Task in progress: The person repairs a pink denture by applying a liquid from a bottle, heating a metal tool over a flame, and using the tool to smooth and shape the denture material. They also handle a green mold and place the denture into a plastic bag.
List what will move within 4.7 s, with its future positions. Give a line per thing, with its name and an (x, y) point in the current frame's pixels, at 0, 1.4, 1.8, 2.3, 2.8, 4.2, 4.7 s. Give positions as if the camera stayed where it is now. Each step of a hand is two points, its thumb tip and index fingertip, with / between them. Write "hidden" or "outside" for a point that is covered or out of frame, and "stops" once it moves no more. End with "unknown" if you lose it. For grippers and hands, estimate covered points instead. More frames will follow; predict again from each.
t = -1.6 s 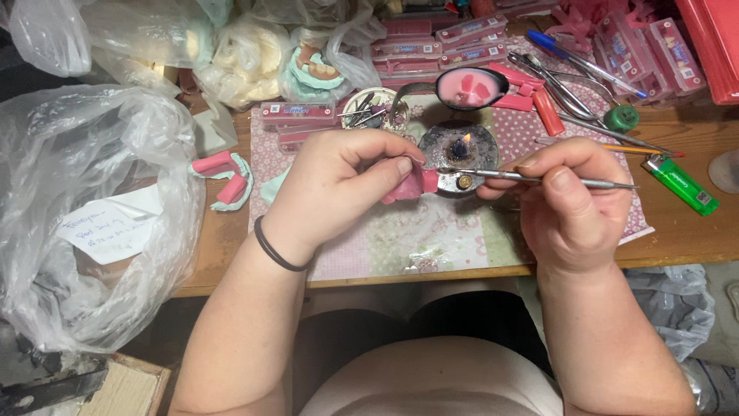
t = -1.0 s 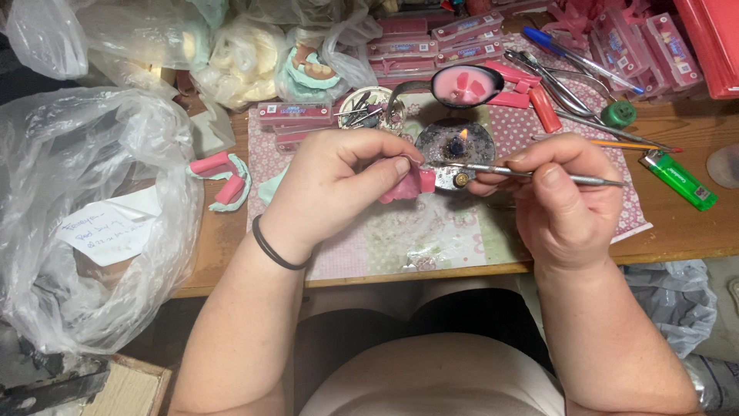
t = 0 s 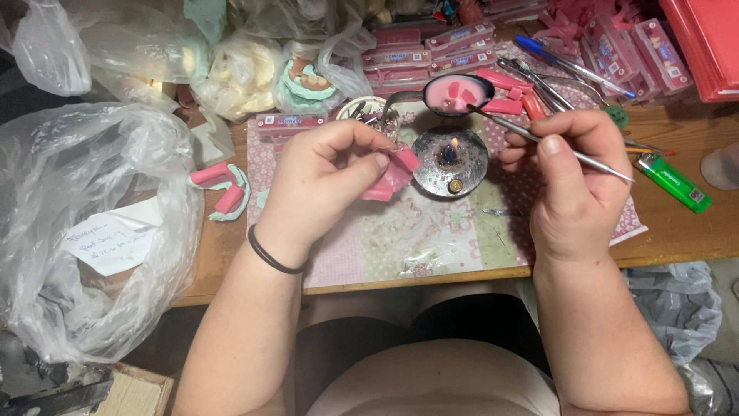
pink wax denture base: (391, 176) (407, 176) (402, 176) (410, 172) (407, 169) (392, 154) (391, 154)
metal wax spatula: (550, 143) (442, 183) (427, 190) (431, 195) (580, 79) (533, 65) (543, 51)
left hand: (387, 160)/(392, 155) (403, 172)/(385, 127) (400, 173)/(378, 138) (403, 178)/(378, 142) (396, 167)/(368, 135) (378, 151)/(348, 129) (377, 150)/(345, 129)
right hand: (545, 137)/(544, 132) (404, 219)/(433, 213) (405, 217)/(416, 218) (403, 219)/(414, 210) (500, 97)/(559, 85) (500, 76)/(515, 74) (475, 87)/(525, 58)

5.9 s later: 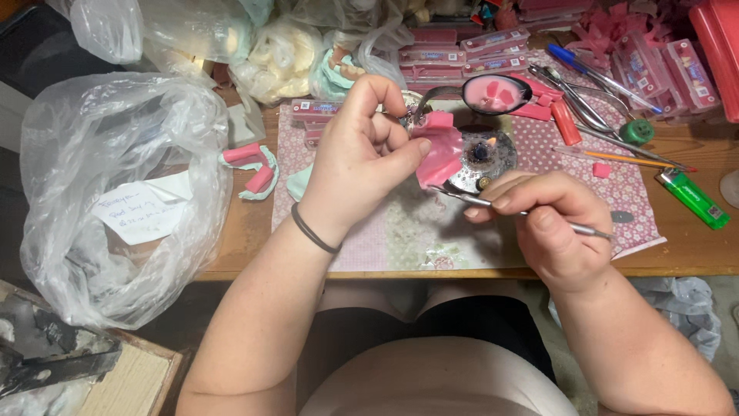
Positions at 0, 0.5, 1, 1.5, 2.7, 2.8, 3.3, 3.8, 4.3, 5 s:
pink wax denture base: (439, 150) (442, 151) (439, 145) (396, 171) (403, 178) (404, 178) (409, 180) stops
metal wax spatula: (523, 211) (515, 210) (553, 199) (559, 161) (561, 176) (562, 176) (559, 192) (507, 220) stops
left hand: (425, 145)/(397, 120) (428, 147)/(401, 121) (426, 142)/(401, 112) (384, 178)/(389, 108) (393, 179)/(397, 166) (392, 180)/(398, 167) (396, 181)/(402, 168) (399, 179)/(409, 170) stops
right hand: (537, 215)/(504, 208) (548, 214)/(499, 200) (595, 192)/(533, 188) (547, 148)/(527, 146) (552, 160)/(540, 158) (551, 159)/(538, 158) (548, 178)/(525, 167) (498, 223)/(476, 207) (504, 217)/(481, 201) (503, 224)/(481, 209)

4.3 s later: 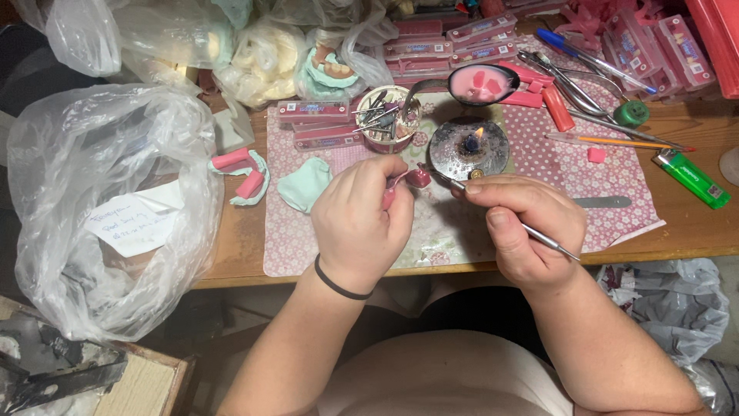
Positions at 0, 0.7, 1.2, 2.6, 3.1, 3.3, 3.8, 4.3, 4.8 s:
pink wax denture base: (403, 181) (403, 181) (403, 180) (386, 177) (220, 190) (245, 191) (250, 190) (322, 211) (326, 212)
metal wax spatula: (499, 214) (501, 217) (497, 220) (609, 121) (557, 163) stops
mint green dental mold: (304, 185) (304, 185) (304, 185) (304, 185) (304, 185) (304, 185) (302, 197) (328, 221) (326, 225)
left hand: (391, 179)/(401, 172) (392, 179)/(402, 170) (394, 179)/(401, 170) (376, 168)/(383, 170) (222, 190)/(200, 179) (245, 192)/(228, 168) (252, 190)/(237, 152) (320, 201)/(322, 187) (319, 204)/(309, 196)
right hand: (497, 211)/(474, 196) (497, 218)/(474, 204) (490, 223)/(469, 205) (598, 128)/(588, 111) (549, 166)/(547, 148) (494, 192)/(493, 191) (304, 229)/(312, 137) (380, 224)/(344, 145) (352, 251)/(340, 152)

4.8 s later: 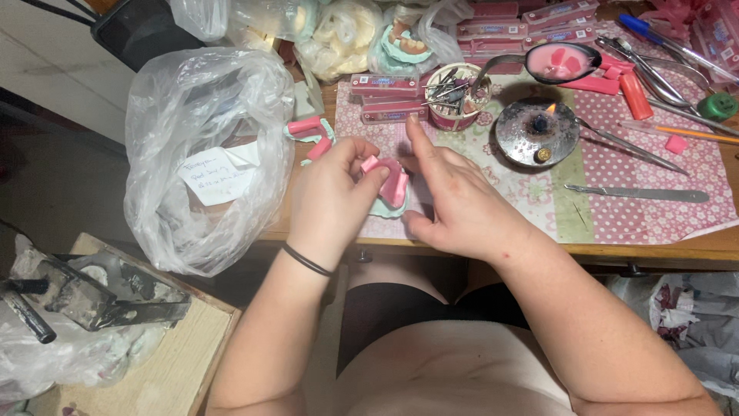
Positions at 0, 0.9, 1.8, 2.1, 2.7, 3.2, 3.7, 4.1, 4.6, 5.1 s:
pink wax denture base: (388, 180) (397, 184) (464, 169) (516, 174) (581, 193) (579, 192) (586, 203) (542, 178) (504, 165) (480, 161)
mint green dental mold: (387, 192) (396, 184) (464, 168) (521, 177) (589, 197) (588, 197) (596, 207) (550, 184) (512, 169) (484, 166)
plastic alcohol torch bottle: outside outside outside outside outside outside outside outside (627, 193) (538, 199)
left hand: (382, 171)/(373, 164) (393, 181)/(380, 144) (462, 167)/(453, 126) (540, 219)/(511, 125) (596, 247)/(584, 162) (598, 245)/(579, 161) (604, 255)/(595, 171) (557, 239)/(537, 143) (518, 217)/(485, 135) (495, 211)/(457, 133)
right hand: (409, 219)/(412, 121) (408, 206)/(419, 122) (486, 191)/(529, 142) (552, 192)/(597, 136) (595, 191)/(627, 165) (590, 193)/(619, 165) (600, 195)/(608, 169) outside (605, 217)/(695, 169) (525, 221)/(582, 168)

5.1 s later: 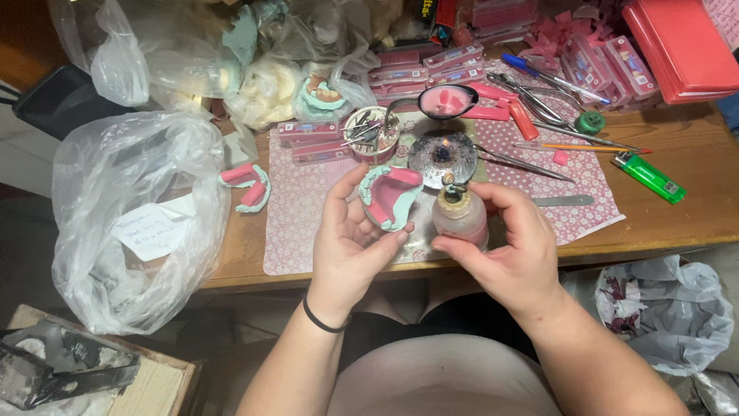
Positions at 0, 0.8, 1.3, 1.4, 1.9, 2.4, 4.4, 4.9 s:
pink wax denture base: (389, 193) (378, 206) (384, 194) (385, 194) (370, 197) (377, 195) (339, 190) hidden
mint green dental mold: (390, 198) (380, 204) (386, 199) (387, 198) (374, 199) (380, 198) (339, 198) (297, 178)
plastic alcohol torch bottle: (461, 218) (451, 222) (439, 225) (437, 223) (434, 232) (423, 242) hidden hidden
left hand: (408, 237)/(366, 170) (388, 236)/(356, 182) (398, 243)/(356, 169) (401, 246)/(358, 171) (390, 241)/(346, 174) (393, 241)/(354, 173) (309, 198)/(321, 172) (303, 205)/(304, 176)
right hand: (438, 242)/(476, 190) (432, 250)/(459, 192) (414, 246)/(451, 199) (416, 241)/(451, 200) (420, 262)/(449, 204) (414, 273)/(436, 214) unknown

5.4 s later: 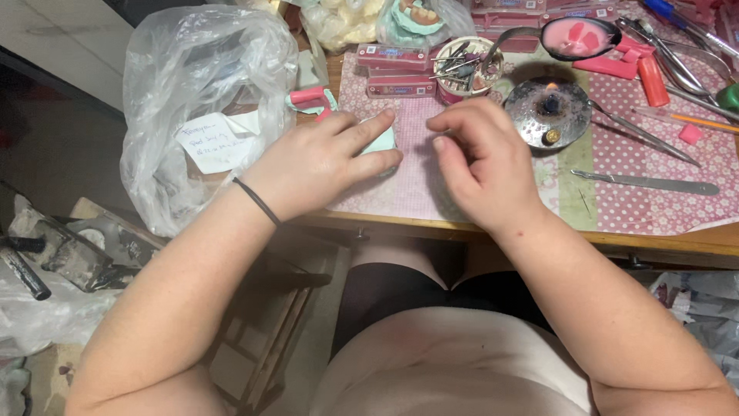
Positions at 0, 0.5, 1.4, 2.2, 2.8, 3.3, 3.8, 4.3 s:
pink wax denture base: hidden hidden hidden (395, 181) (407, 188) (405, 191) (404, 192) (352, 162)
mint green dental mold: (376, 143) (373, 149) (375, 156) (398, 186) (411, 194) (408, 195) (407, 195) (346, 169)
left hand: (356, 161)/(392, 157) (351, 168)/(368, 155) (359, 182)/(404, 139) (362, 213)/(389, 131) (381, 218)/(404, 138) (379, 222)/(402, 142) (384, 219)/(404, 142) (316, 220)/(310, 178)
right hand: (442, 138)/(434, 128) (430, 176)/(385, 146) (459, 137)/(440, 97) (410, 194)/(426, 131) (414, 183)/(423, 144) (422, 183)/(438, 150) (419, 195)/(438, 146) (353, 219)/(334, 83)

